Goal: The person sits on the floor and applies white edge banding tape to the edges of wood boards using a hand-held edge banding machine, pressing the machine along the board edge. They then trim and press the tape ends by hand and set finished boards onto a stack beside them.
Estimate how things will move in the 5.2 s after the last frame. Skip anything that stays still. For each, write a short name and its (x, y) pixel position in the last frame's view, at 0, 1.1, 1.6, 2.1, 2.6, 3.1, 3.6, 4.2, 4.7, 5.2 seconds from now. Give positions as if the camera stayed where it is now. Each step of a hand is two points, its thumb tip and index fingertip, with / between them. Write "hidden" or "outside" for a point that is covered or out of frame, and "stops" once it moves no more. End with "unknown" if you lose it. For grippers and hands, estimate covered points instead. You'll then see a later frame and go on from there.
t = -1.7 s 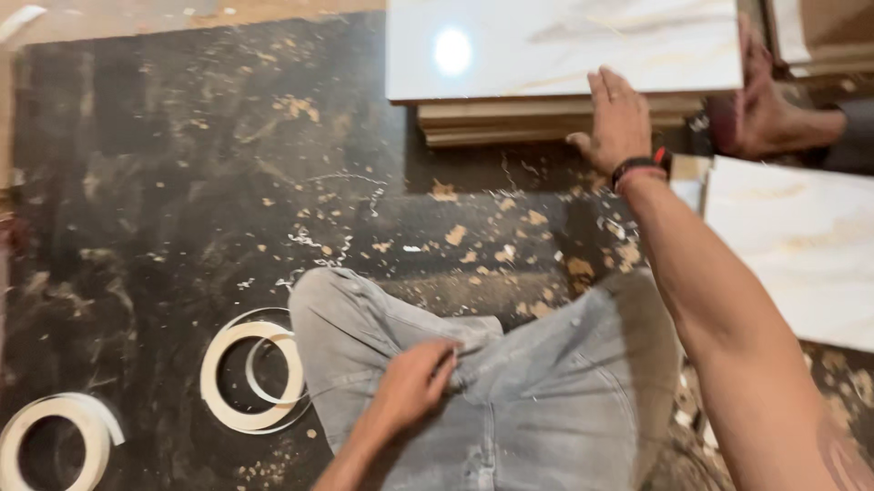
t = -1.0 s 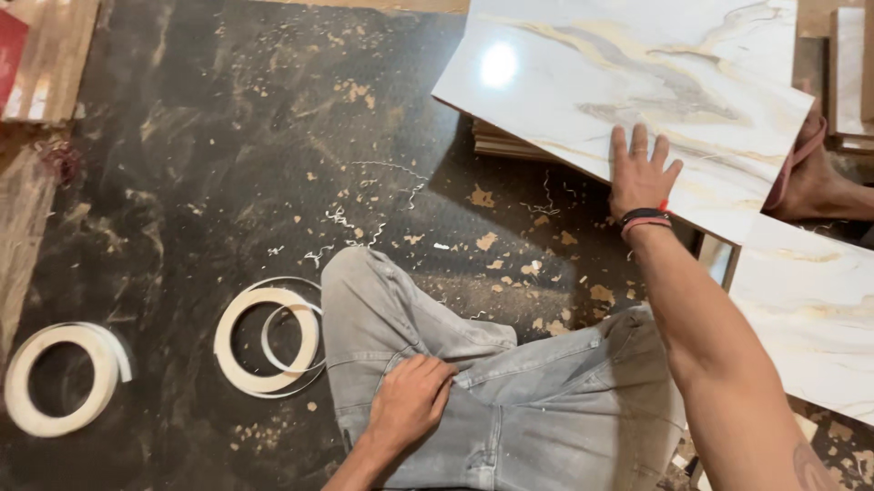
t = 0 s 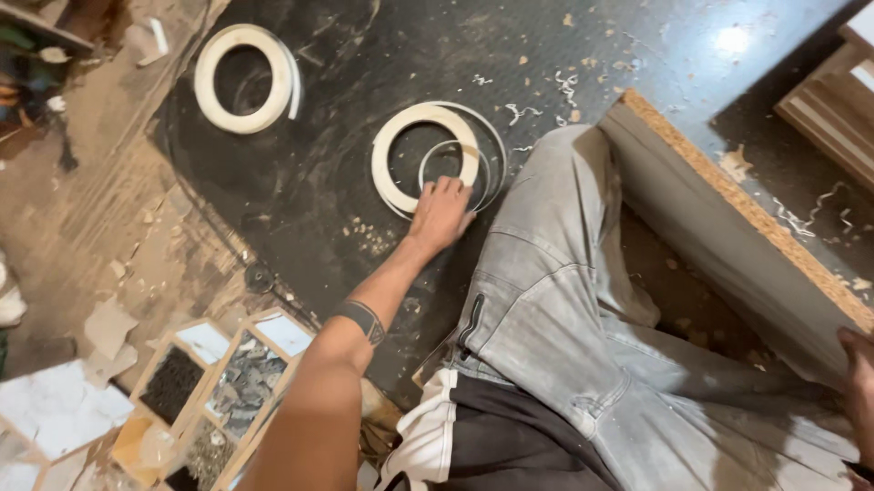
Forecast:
white marble-patterned laminated board: (731, 239) (736, 238) outside (801, 295) (788, 292) (796, 304) (787, 293) (769, 277) (732, 250) (730, 228)
white edge banding strip: (453, 170) (474, 108) (810, 325) (813, 281) (798, 282) (817, 298) (815, 289) (800, 275) (764, 248) (748, 215)
left hand: (470, 210)/(474, 190) (492, 171)/(490, 160) (769, 290)/(782, 276) (653, 139)/(655, 128) (734, 252)/(794, 238) outside outside outside outside (823, 315)/(835, 303)
right hand: (819, 347)/(855, 336) (808, 333)/(854, 317) (823, 412)/(838, 368) outside outside outside outside outside outside outside

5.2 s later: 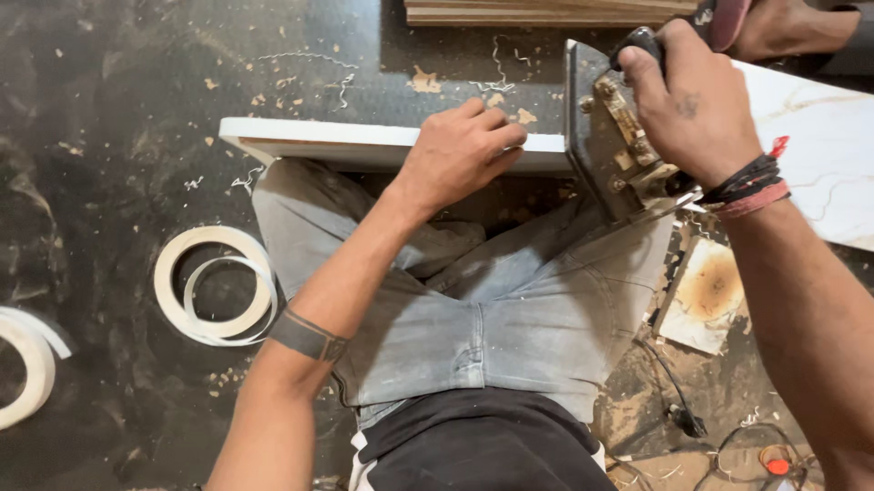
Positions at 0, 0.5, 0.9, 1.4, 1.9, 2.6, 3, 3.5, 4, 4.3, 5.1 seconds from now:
white marble-patterned laminated board: (410, 150) (469, 151) (464, 152) (447, 153) (465, 157) (463, 152) (449, 160) (423, 173) stops
white edge banding strip: (403, 136) (470, 138) (465, 141) (443, 139) (469, 143) (459, 140) (301, 129) (243, 116) (254, 110) (258, 101) (540, 154)
metal iron with black handle: (625, 134) (568, 132) (771, 135) (506, 127) (611, 139) (585, 130) (356, 125) (272, 119) (259, 116) (254, 120) (264, 115)
left hand: (517, 152)/(512, 140) (449, 149)/(441, 141) (450, 151)/(443, 142) (423, 150)/(410, 143) (387, 147)/(377, 141) (389, 149)/(378, 139) (297, 133)/(286, 126) (257, 107)/(257, 103) (270, 103)/(269, 105) (269, 74)/(255, 74) (237, 176)/(227, 183)
right hand: (633, 54)/(660, 62) (575, 80)/(582, 68) (827, 79)/(839, 77) (506, 70)/(524, 61) (611, 89)/(623, 74) (607, 80)/(626, 72) (340, 51)/(364, 29) (260, 28)/(278, 8) (263, 22)/(283, 8) (257, 23)/(282, 11) (249, 29)/(278, 16)

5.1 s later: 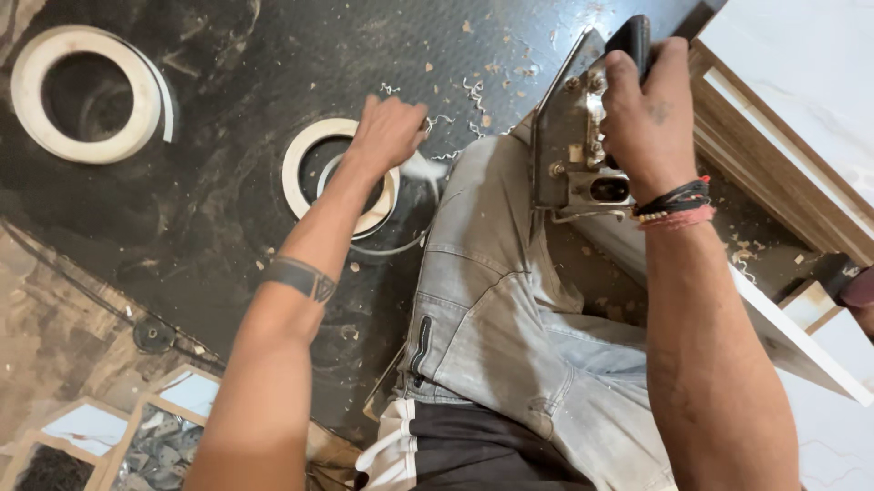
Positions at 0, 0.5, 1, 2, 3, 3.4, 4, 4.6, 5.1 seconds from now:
white marble-patterned laminated board: (635, 245) (674, 257) (660, 250) (638, 249) (603, 238) (587, 236) (601, 234) (619, 241) (598, 232)
white edge banding strip: (772, 316) (574, 138) (652, 216) (617, 231) (617, 231) (646, 250) (703, 262) stops
metal iron with black handle: (587, 125) (647, 178) (792, 311) (805, 311) outside stops
left hand: (438, 123)/(423, 120) (536, 117)/(549, 85) (583, 122)/(594, 103) (511, 124)/(526, 103) (773, 362)/(783, 347) (774, 362)/(781, 346) (726, 326)/(731, 301) (652, 253)/(654, 217) (772, 291)/(728, 257)
right hand: (615, 53)/(636, 59) (669, 126)/(691, 124) (818, 280)/(830, 284) (760, 241)/(767, 235) (740, 448)/(761, 439) (795, 381)/(806, 371) outside (670, 213)/(693, 193) (811, 329)/(791, 314)

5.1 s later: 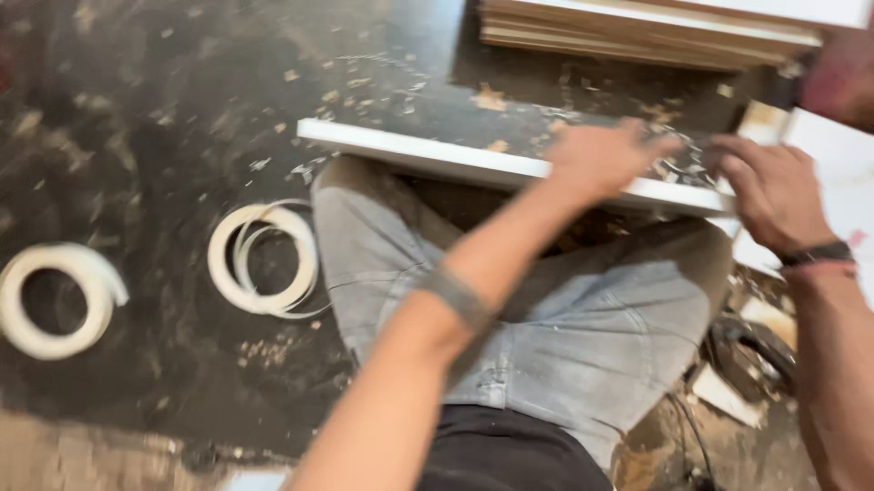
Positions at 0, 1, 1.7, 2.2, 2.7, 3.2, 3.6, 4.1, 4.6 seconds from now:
white marble-patterned laminated board: (519, 170) (559, 185) (543, 176) (532, 178) (537, 182) (522, 180) (522, 180) (529, 182) (535, 184)
left hand: (673, 143)/(629, 130) (366, 66)/(376, 96) (713, 225)/(741, 160) (406, 167)/(398, 115) (390, 127)/(387, 107) (707, 151)/(679, 95) (431, 105)/(417, 81) (403, 100)/(403, 89) (411, 103)/(406, 88)
right hand: (730, 160)/(712, 153) (421, 101)/(442, 107) (787, 124)/(744, 168) (587, 142)/(588, 137) (697, 126)/(689, 144) (796, 117)/(743, 159) (697, 145)/(709, 163) (614, 190)/(622, 120) (795, 212)/(764, 216)

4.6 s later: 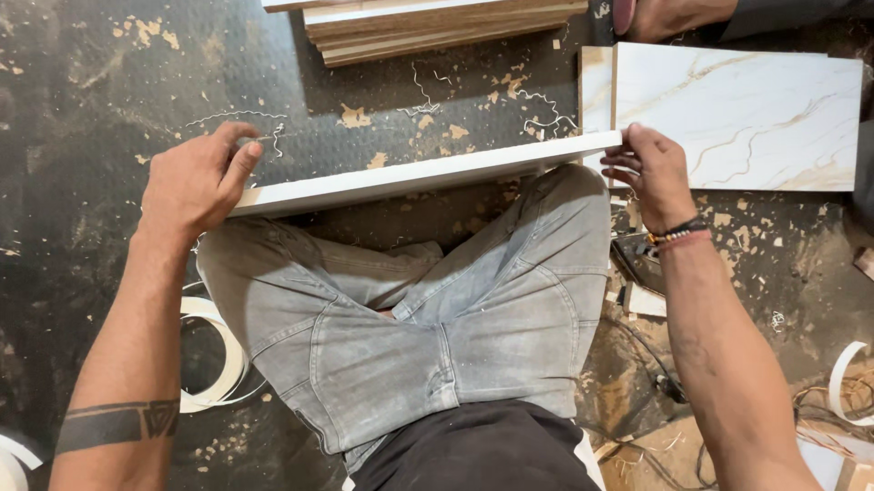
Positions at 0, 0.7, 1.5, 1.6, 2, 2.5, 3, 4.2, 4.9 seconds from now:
white marble-patterned laminated board: (410, 180) (385, 185) (393, 179) (411, 179) (412, 188) (398, 187) (419, 171) stops
flat dark metal trimming blade: hidden hidden hidden hidden hidden hidden (624, 235) (480, 267) (257, 113)
left hand: (257, 145)/(250, 132) (265, 150)/(257, 149) (252, 144)/(244, 122) (239, 141)/(235, 121) (250, 153)/(241, 145) (298, 186)/(292, 167) (530, 253)/(531, 209) (473, 289)/(492, 238) (356, 156)/(397, 157)
right hand: (636, 126)/(618, 137) (630, 133)/(629, 142) (265, 201)/(256, 142) (292, 201)/(289, 139) (664, 147)/(656, 153) (517, 322)/(515, 305) (653, 221)/(663, 206) (521, 250)/(518, 236) (615, 142)/(592, 133)

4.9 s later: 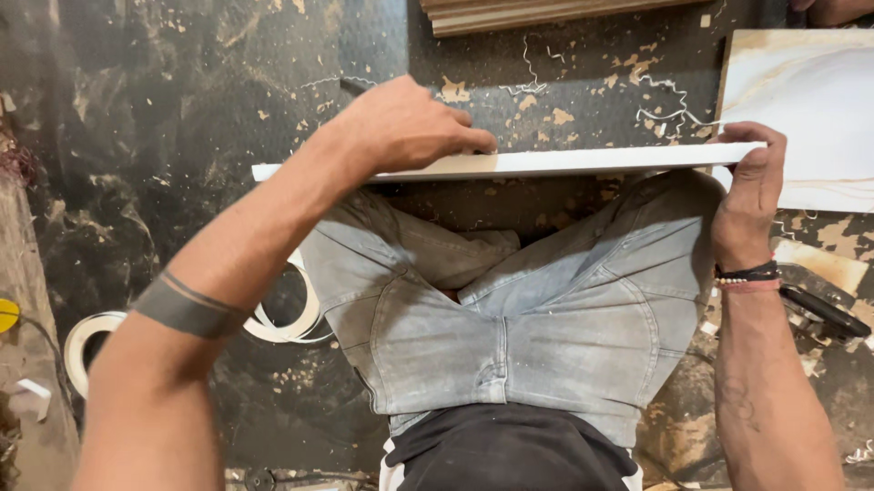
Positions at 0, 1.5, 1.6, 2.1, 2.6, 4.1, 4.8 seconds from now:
white marble-patterned laminated board: (512, 165) (512, 176) (512, 172) (517, 163) (474, 159) (463, 166) (446, 148)
flat dark metal trimming blade: (362, 86) (666, 79) (635, 70) (537, 97) (632, 97) (423, 56) (284, 133)
left hand: (449, 138)/(490, 142) (747, 151)/(760, 144) (744, 147)/(754, 124) (523, 101)/(526, 68) (283, 138)/(256, 118) (337, 157)/(294, 129) (352, 158)/(286, 122)
right hand: (761, 153)/(731, 137) (729, 158)/(756, 125) (731, 164)/(766, 126) (765, 154)/(831, 106) (624, 112)/(606, 91) (346, 126)/(344, 121) (286, 127)/(287, 121)

